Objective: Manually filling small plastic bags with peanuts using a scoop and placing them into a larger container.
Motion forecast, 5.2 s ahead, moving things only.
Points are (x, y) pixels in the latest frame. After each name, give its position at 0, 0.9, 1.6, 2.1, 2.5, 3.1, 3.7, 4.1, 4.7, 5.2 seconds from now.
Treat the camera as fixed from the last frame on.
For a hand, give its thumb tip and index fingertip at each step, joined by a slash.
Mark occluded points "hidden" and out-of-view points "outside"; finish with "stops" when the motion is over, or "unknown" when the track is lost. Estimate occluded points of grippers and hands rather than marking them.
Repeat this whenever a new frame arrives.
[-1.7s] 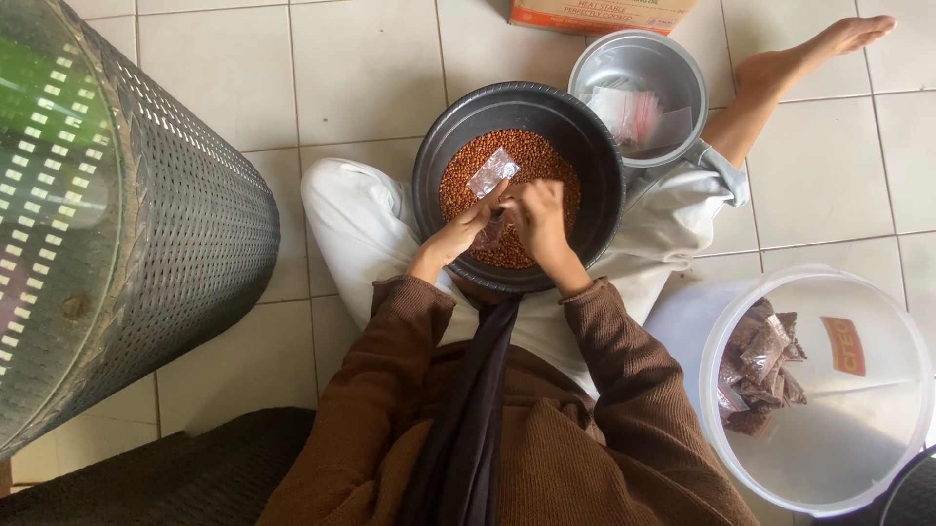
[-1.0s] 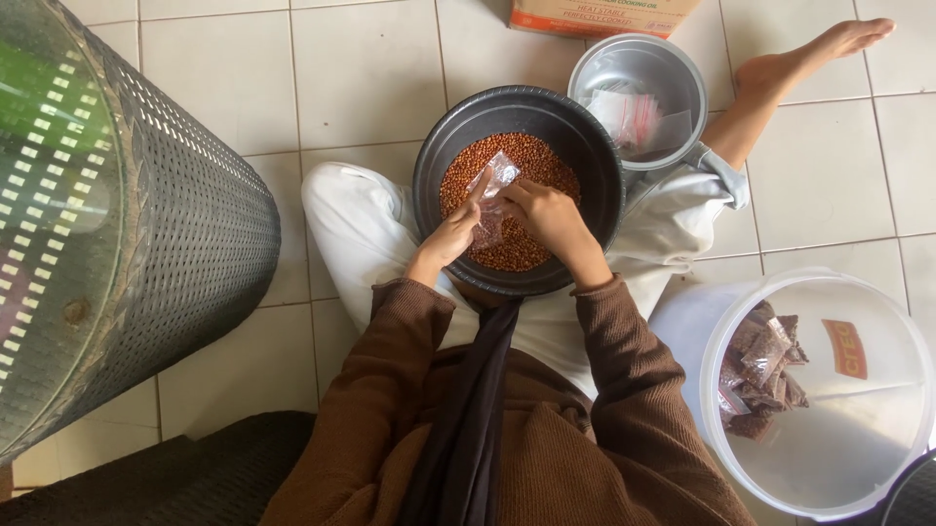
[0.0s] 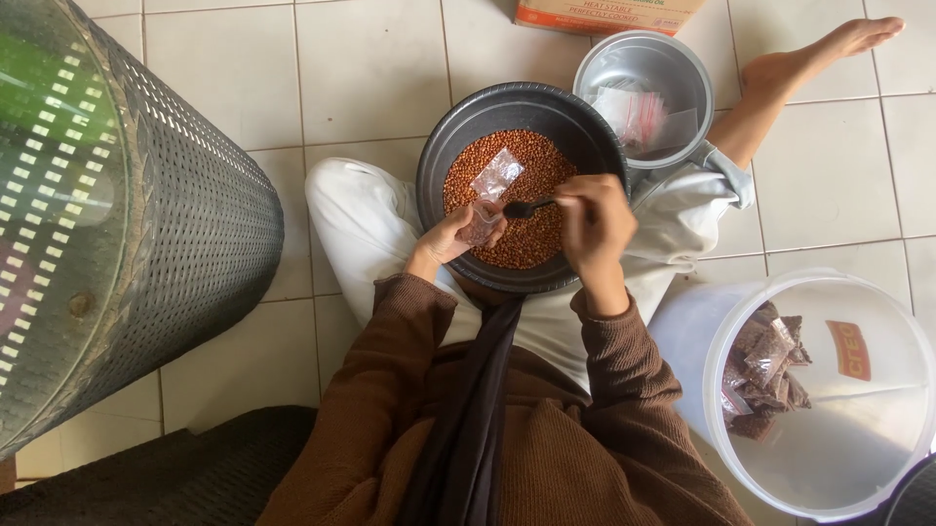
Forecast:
small black spoon: (532, 206) (559, 143) (524, 223) (505, 257) (509, 261) (558, 218) (515, 197) (543, 173) (517, 222) (502, 249)
left hand: (470, 205)/(503, 214) (460, 196)/(494, 204) (465, 192)/(496, 198) (466, 193)/(499, 194) (465, 192)/(500, 191) (466, 191)/(502, 192) (474, 199)/(502, 202) stops
right hand: (557, 195)/(558, 191) (588, 147)/(597, 154) (532, 251)/(537, 243) (529, 265)/(532, 259) (550, 250)/(554, 248) (621, 204)/(621, 204) (539, 192)/(554, 188) (572, 188)/(586, 185) (503, 263)/(509, 260) (523, 244)/(534, 245)

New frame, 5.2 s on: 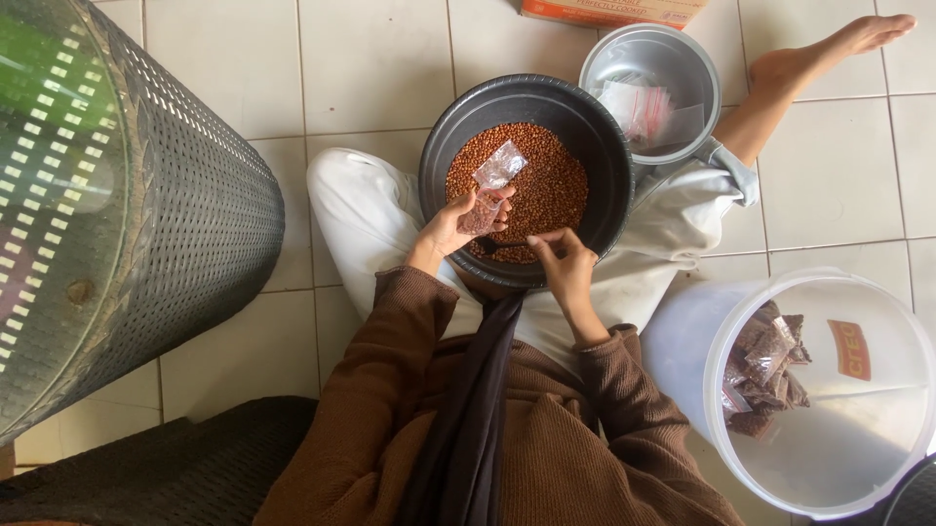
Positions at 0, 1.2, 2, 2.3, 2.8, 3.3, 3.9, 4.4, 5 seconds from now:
small clear plastic bag: (481, 212) (481, 214) (481, 212) (481, 212) (481, 211) (484, 212) (479, 208) (489, 215) (503, 204)
small black spoon: (505, 244) (518, 188) (528, 225) (507, 253) (540, 237) (536, 186) (543, 217) (572, 213) (572, 213)
left hand: (474, 189)/(506, 193) (473, 189)/(504, 195) (473, 187)/(507, 190) (473, 187)/(507, 191) (473, 188)/(508, 190) (473, 189)/(505, 192) (462, 187)/(504, 183) (483, 193)/(511, 186) (503, 194)/(506, 183)
right hand: (526, 239)/(536, 240) (554, 183)/(573, 182) (538, 239)/(555, 242) (533, 249)/(548, 254) (590, 219)/(594, 231) (589, 175)/(610, 182) (554, 204)/(566, 209) (502, 204)/(510, 197) (503, 202)/(515, 189)

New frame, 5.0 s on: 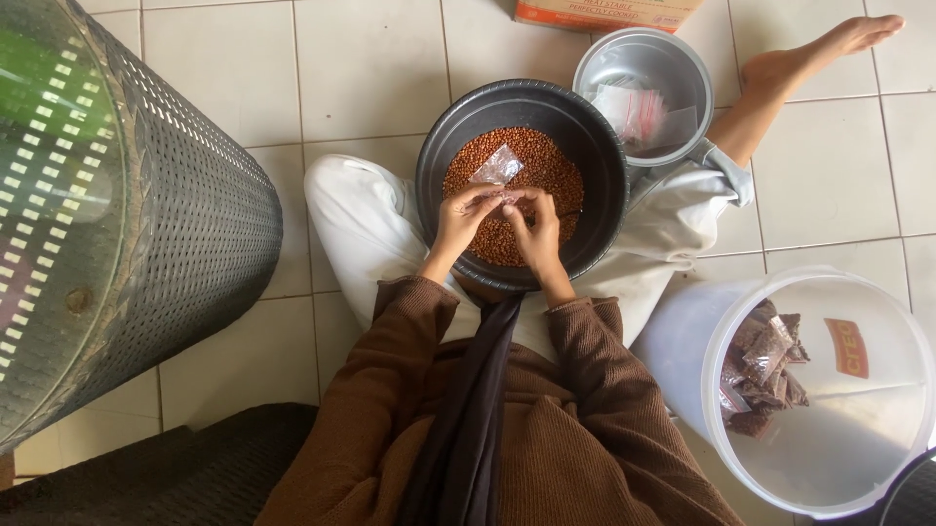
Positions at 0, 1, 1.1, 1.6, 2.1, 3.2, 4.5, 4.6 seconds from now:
right hand: (501, 205)/(512, 192) (509, 202)/(514, 197) (509, 203)/(513, 198) (515, 202)/(517, 199) (518, 198)/(516, 204) (508, 205)/(513, 199) (532, 199)/(529, 203) (533, 199)/(530, 203)

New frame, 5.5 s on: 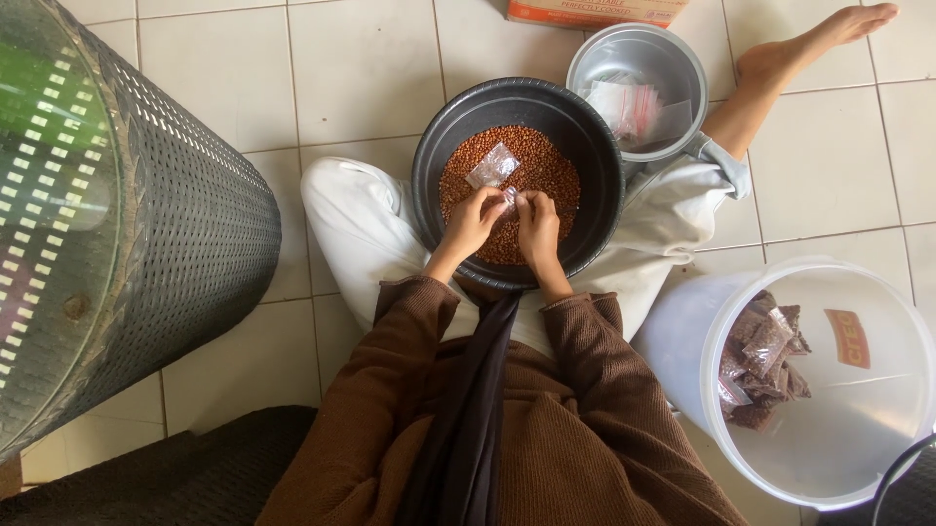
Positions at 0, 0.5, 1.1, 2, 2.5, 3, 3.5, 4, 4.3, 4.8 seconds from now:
small clear plastic bag: (506, 205) (507, 207) (508, 204) (505, 193) (508, 191) (513, 201) (684, 253) (788, 379) (755, 336) (755, 336)
left hand: (506, 203)/(502, 194) (515, 213)/(510, 199) (512, 209)/(508, 196) (500, 198)/(496, 187) (501, 195)/(489, 171) (510, 194)/(496, 179) (727, 225)/(729, 203) (911, 373)/outside (857, 357)/(898, 335) (579, 199)/(580, 173)
right hand: (517, 196)/(518, 196) (528, 194)/(526, 195) (525, 193)/(526, 196) (525, 192)/(526, 198) (509, 192)/(520, 180) (524, 197)/(526, 195) (773, 269)/(808, 259) outside (929, 389)/outside (619, 220)/(625, 201)

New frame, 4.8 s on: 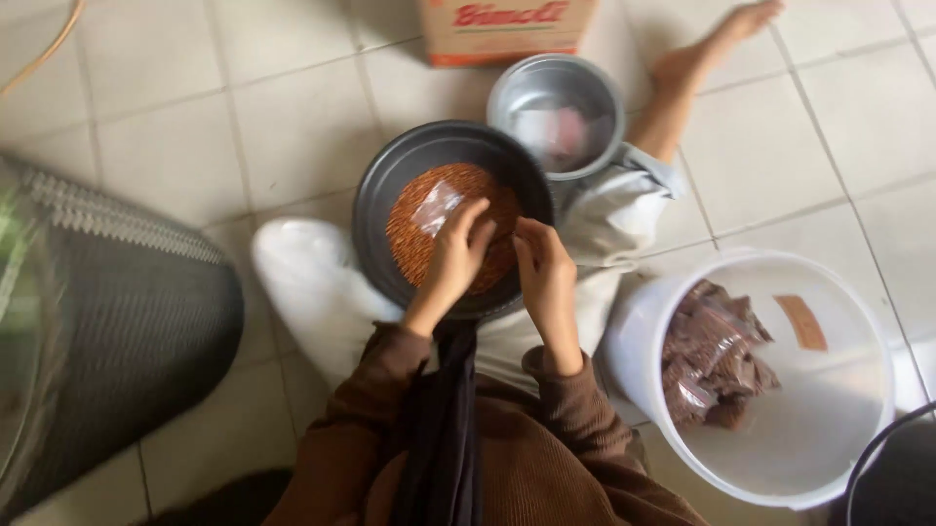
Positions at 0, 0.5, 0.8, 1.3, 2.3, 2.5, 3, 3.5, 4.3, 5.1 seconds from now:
small clear plastic bag: (436, 207) (442, 200) (431, 196) (441, 200) (441, 208) (435, 208) (447, 205) (440, 220) (405, 215) (401, 216)
left hand: (490, 224)/(487, 200) (407, 227)/(400, 215) (413, 210)/(413, 207) (417, 212)/(413, 209) (431, 215)/(423, 213) (415, 210)/(416, 220) (428, 224)/(431, 213) (430, 230)/(426, 206) (367, 204)/(371, 190) (369, 204)/(382, 185)
right hand: (519, 239)/(522, 221) (423, 223)/(426, 218) (420, 201)/(423, 204) (417, 207)/(417, 208) (417, 204)/(419, 215) (412, 209)/(414, 216) (439, 210)/(439, 206) (436, 216)/(438, 202) (503, 176)/(501, 159) (470, 256)/(470, 257)

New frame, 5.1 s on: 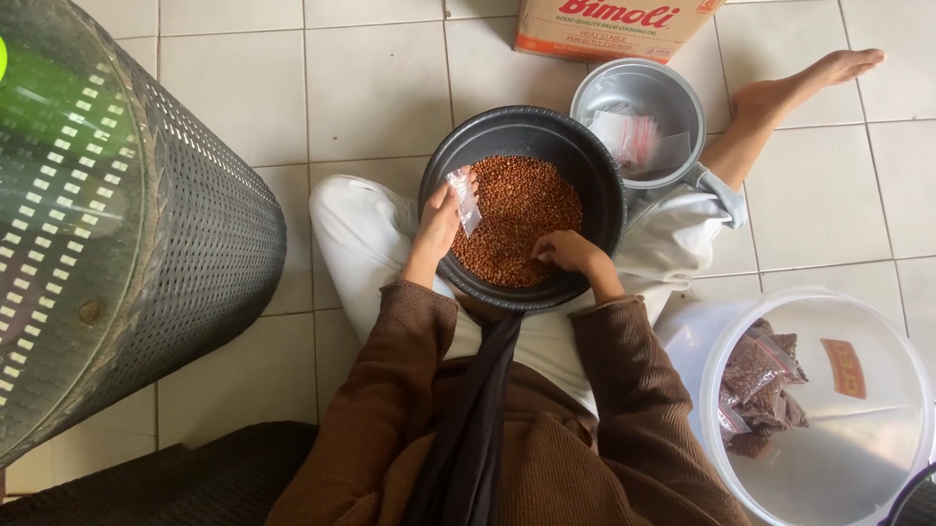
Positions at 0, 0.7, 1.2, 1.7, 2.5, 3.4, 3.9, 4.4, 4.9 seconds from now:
small clear plastic bag: (465, 202) (483, 223) (485, 229) (480, 218) (464, 206) (474, 213) (481, 219) (477, 215) (475, 213)
small black spoon: hidden (544, 214) (510, 202) (523, 163) hidden (532, 236) (516, 180) (536, 160) hidden
left hand: (453, 185)/(465, 168) (489, 203)/(504, 203) (494, 207)/(508, 215) (472, 191)/(498, 204) (443, 180)/(479, 178) (463, 183)/(491, 190) (480, 199)/(493, 199) (477, 190)/(500, 197) (472, 184)/(496, 194)
right hand: (535, 256)/(533, 257) (560, 206)/(557, 207) (522, 194)/(520, 196) (557, 168)/(551, 166) (487, 193)/(484, 185) (553, 227)/(543, 230) (535, 170)/(532, 177) (572, 165)/(566, 163) (523, 205)/(522, 200)

